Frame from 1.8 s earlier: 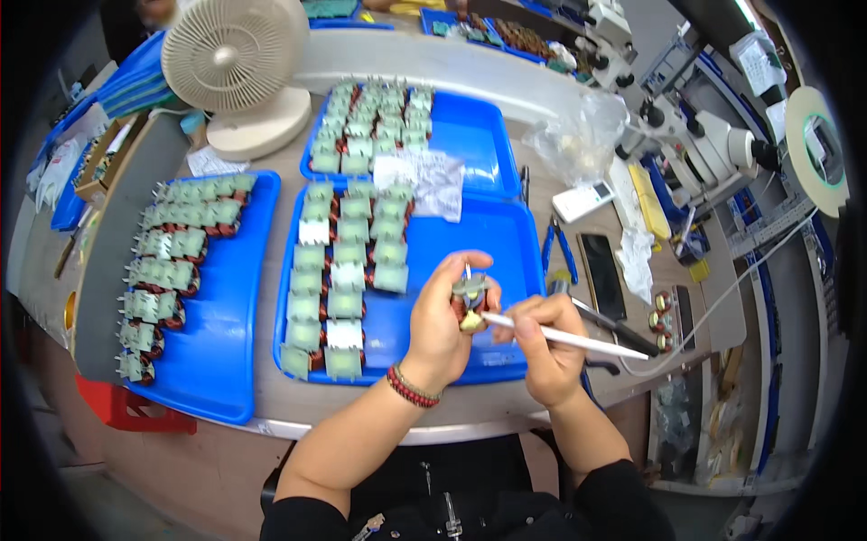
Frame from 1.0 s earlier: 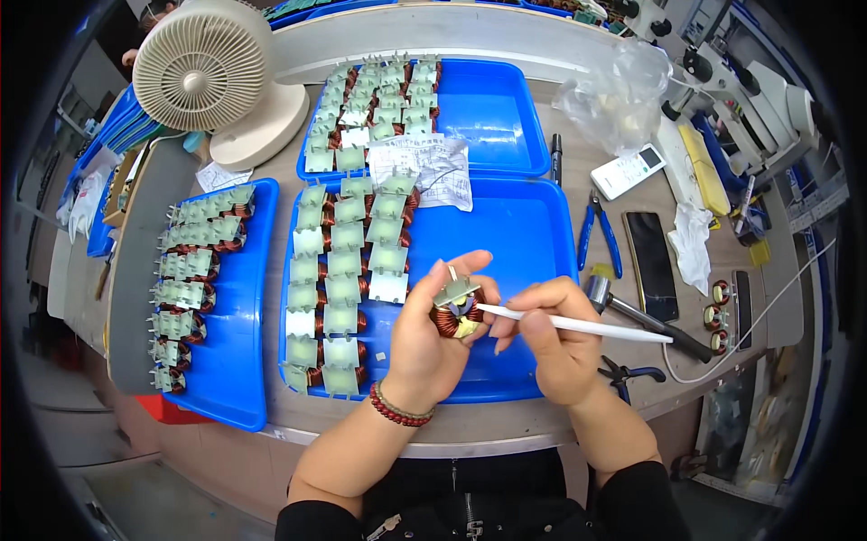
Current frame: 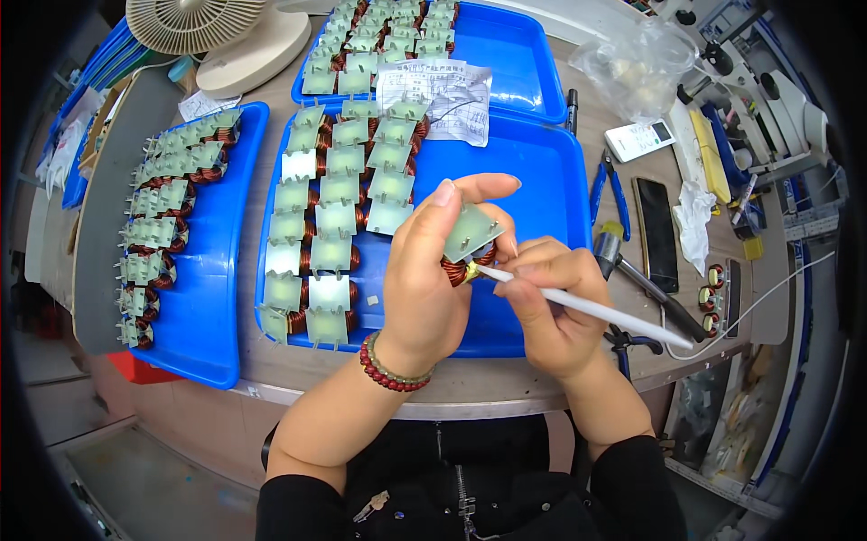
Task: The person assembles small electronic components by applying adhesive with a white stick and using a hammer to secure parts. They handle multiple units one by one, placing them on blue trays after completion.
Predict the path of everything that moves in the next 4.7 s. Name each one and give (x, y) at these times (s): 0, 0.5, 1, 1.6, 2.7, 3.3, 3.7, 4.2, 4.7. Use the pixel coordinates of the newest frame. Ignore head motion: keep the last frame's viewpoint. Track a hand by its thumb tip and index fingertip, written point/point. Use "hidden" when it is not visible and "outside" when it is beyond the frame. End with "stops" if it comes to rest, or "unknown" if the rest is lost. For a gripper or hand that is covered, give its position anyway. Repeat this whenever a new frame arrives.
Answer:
white stick: (585, 307) (577, 313) (584, 307) (591, 321) (584, 308) (590, 320) (620, 295) (623, 295) (582, 348)
copper coil with green board: (470, 246) (478, 252) (469, 253) (468, 253) (473, 254) (477, 259) (474, 228) (466, 248) (473, 262)
left hand: (438, 182)/(505, 185) (449, 196)/(510, 198) (435, 192)/(509, 196) (434, 189)/(507, 195) (450, 189)/(518, 202) (447, 196)/(521, 205) (430, 186)/(479, 156) (468, 188)/(466, 170) (447, 190)/(473, 156)
right hand: (494, 291)/(518, 280) (485, 289)/(503, 289) (499, 294)/(516, 294) (506, 291)/(522, 294) (494, 291)/(509, 291) (498, 295)/(515, 297) (557, 268)/(576, 259) (574, 284)/(578, 262) (491, 325)/(523, 309)

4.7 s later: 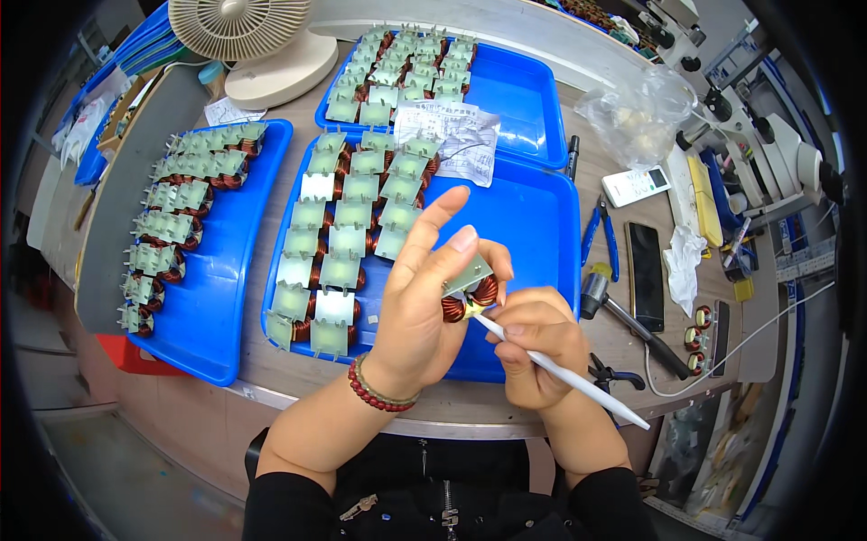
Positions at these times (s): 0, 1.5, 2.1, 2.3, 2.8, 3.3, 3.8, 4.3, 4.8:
white stick: (562, 372) (561, 340) (574, 360) (572, 359) (575, 351) (570, 340) (525, 336) (574, 302) (574, 311)
copper coil with green board: (469, 289) (461, 294) (463, 293) (461, 296) (460, 304) (458, 295) (458, 283) (455, 257) (456, 263)
left hand: (452, 224)/(477, 195) (456, 261)/(468, 234) (445, 239)/(466, 197) (450, 240)/(469, 203) (454, 251)/(473, 206) (449, 244)/(464, 207) (459, 245)/(464, 221) (420, 208)/(456, 208) (427, 207)/(481, 221)
right hand: (481, 347)/(511, 334) (471, 325)/(499, 313) (502, 344)/(527, 329) (499, 338)/(521, 322) (511, 336)/(527, 328) (489, 315)/(499, 314) (466, 296)/(472, 299) (519, 274)/(528, 265) (518, 291)/(521, 275)

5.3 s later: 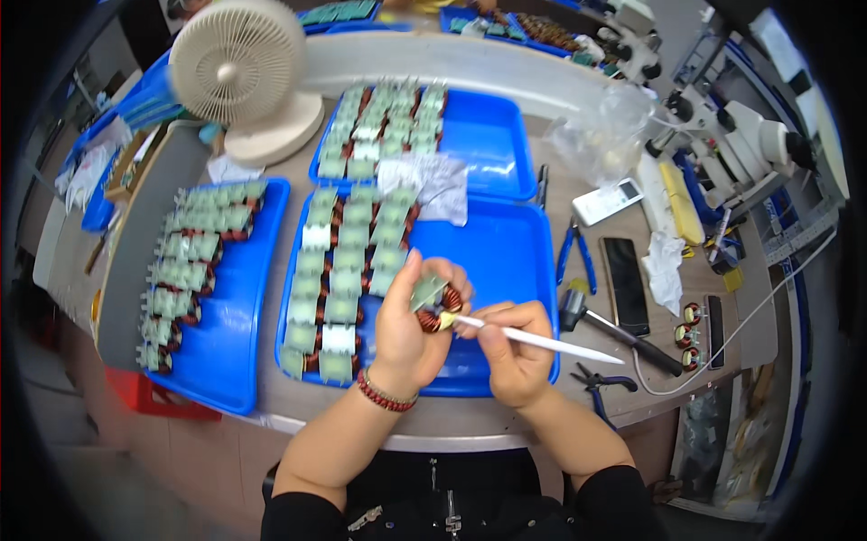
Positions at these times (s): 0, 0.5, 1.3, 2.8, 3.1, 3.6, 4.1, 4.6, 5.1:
white stick: (539, 341) (530, 360) (517, 341) (523, 347) (589, 291) (567, 324) (546, 336) (541, 333) (539, 319)
copper coil with green board: (436, 303) (438, 304) (448, 316) (483, 293) (452, 281) (484, 286) (489, 285) (494, 289) (485, 285)
small pale green spacer plate: hidden hidden hidden hidden (558, 259) (523, 307) (509, 300) (502, 301) hidden
left hand: (408, 251)/(442, 283) (414, 257)/(444, 284) (423, 278)/(452, 298) (501, 322)/(502, 257) (473, 292)/(464, 258) (461, 279)/(485, 250) (472, 280)/(487, 249) (478, 289)/(487, 256) (499, 308)/(494, 256)
right hand: (480, 329)/(490, 322) (463, 341)/(480, 332) (447, 333)/(459, 331) (518, 342)/(516, 334) (558, 267)/(571, 260) (526, 314)/(539, 301) (514, 318)/(528, 306) (509, 316)/(526, 313) (498, 310)/(529, 297)

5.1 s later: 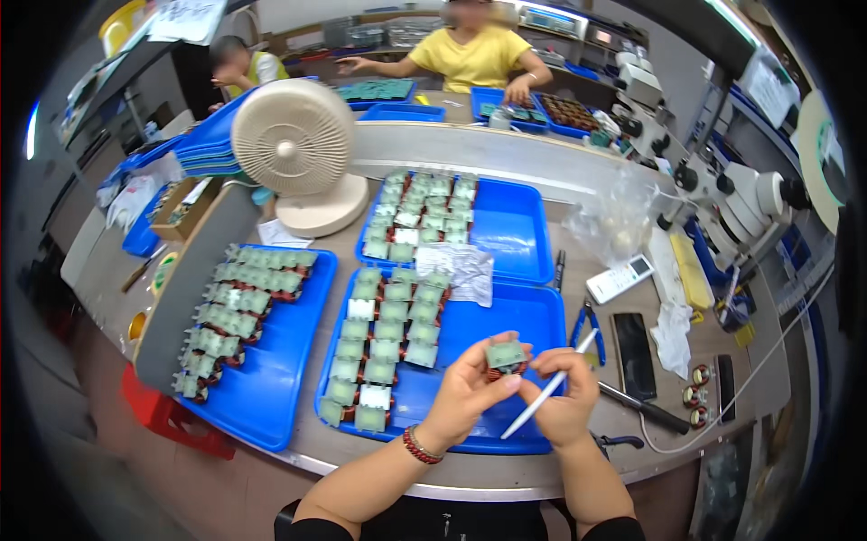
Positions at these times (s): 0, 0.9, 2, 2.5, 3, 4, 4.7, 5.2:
white stick: (550, 387) (534, 392) (535, 386) (547, 384) (537, 387) (552, 392) (525, 510) (520, 501)
copper coil with green board: (505, 358) (511, 375) (511, 367) (522, 368) (512, 369) (517, 391) (472, 499) (453, 514)
left hand: (516, 378)/(514, 334) (517, 383)/(516, 334) (512, 382)/(519, 346) (510, 377)/(519, 338) (513, 379)/(515, 342) (508, 412)/(524, 364) (491, 534)/(443, 455) (479, 528)/(403, 507)
right hand: (516, 379)/(542, 369) (507, 395)/(518, 360) (511, 387)/(521, 354) (510, 392)/(531, 345) (512, 391)/(523, 351) (520, 417)/(524, 376) (481, 509)/(516, 480) (457, 506)/(479, 487)

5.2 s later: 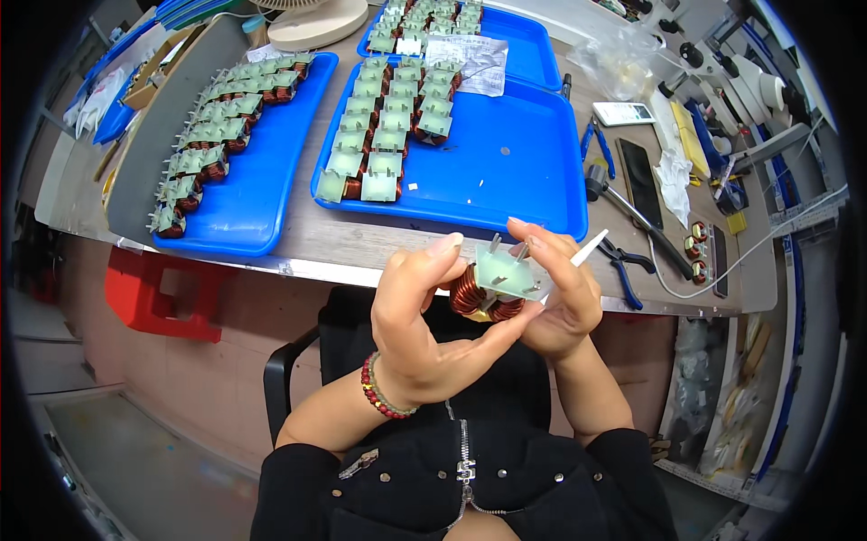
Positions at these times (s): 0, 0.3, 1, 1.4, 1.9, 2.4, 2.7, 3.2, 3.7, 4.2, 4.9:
white stick: (569, 266) (546, 273) (540, 33) (541, 45) (488, 59) (550, 65) (601, 97) (561, 206) (577, 220) (581, 205) (568, 202)
copper coil with green board: (496, 281) (505, 286) (526, 31) (532, 40) (475, 60) hidden hidden hidden hidden hidden hidden
copper coil with green board: (167, 222) (167, 222) (167, 222) (167, 222) (167, 222) (167, 222) (199, 218) (296, 212) (522, 202) (535, 187) (507, 178)
left hand: (524, 309)/(450, 229) (500, 311)/(470, 168) (444, 58)/(443, 27) (467, 93)/(464, 75) (468, 105)/(470, 81) (260, 180)/(242, 148) (202, 205)/(175, 178) (268, 204)/(274, 184) (497, 190)/(487, 162) (524, 176)/(507, 145) (481, 158)/(499, 141)
right hand: (488, 289)/(524, 238) (512, 319)/(497, 223) (519, 26)/(534, 22) (526, 38)/(536, 28) (468, 76)/(473, 52) (524, 53)/(527, 35) (568, 67)/(571, 52) (523, 191)/(510, 165) (514, 248)/(536, 172) (529, 220)/(547, 158) (514, 220)/(531, 156)

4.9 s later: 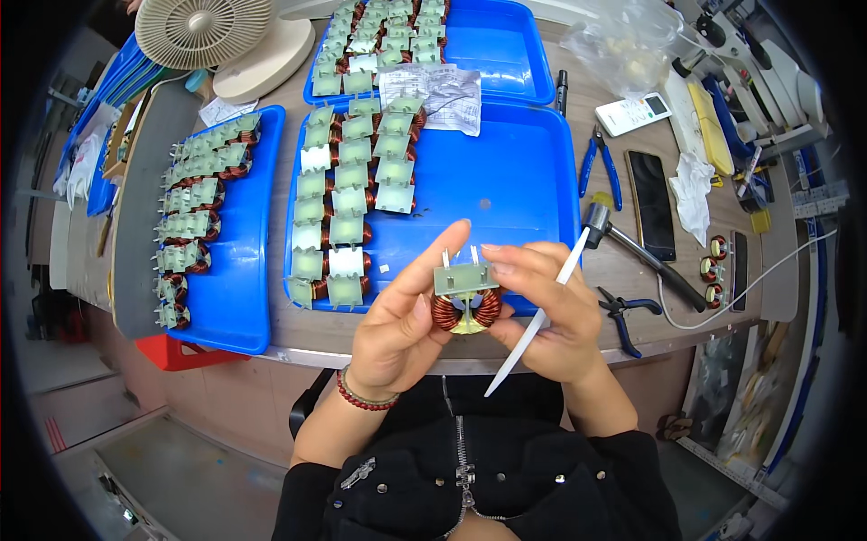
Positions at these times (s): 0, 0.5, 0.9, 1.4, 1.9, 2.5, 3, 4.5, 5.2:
white stick: (539, 315) (539, 320) (539, 318) (490, 295) (445, 223) (447, 225) (461, 225) (507, 256) (489, 250)
copper coil with green board: (466, 295) (470, 302) (477, 290) (448, 299) (412, 224) (409, 218) stops
left hand: (423, 302)/(462, 229) (429, 312)/(463, 231) (436, 291)/(485, 267) (421, 311)/(426, 261) (416, 325)/(434, 304) (404, 325)/(428, 309) (402, 323)/(426, 309) (388, 365)/(401, 349) (192, 316)/(178, 312)
right hand: (481, 327)/(493, 270) (484, 330)/(497, 270) (481, 336)/(499, 263) (451, 319)/(446, 270) (423, 242)/(420, 204) (422, 248)/(423, 195) (418, 251)/(440, 186) (456, 243)/(445, 243) (445, 232)/(443, 238)

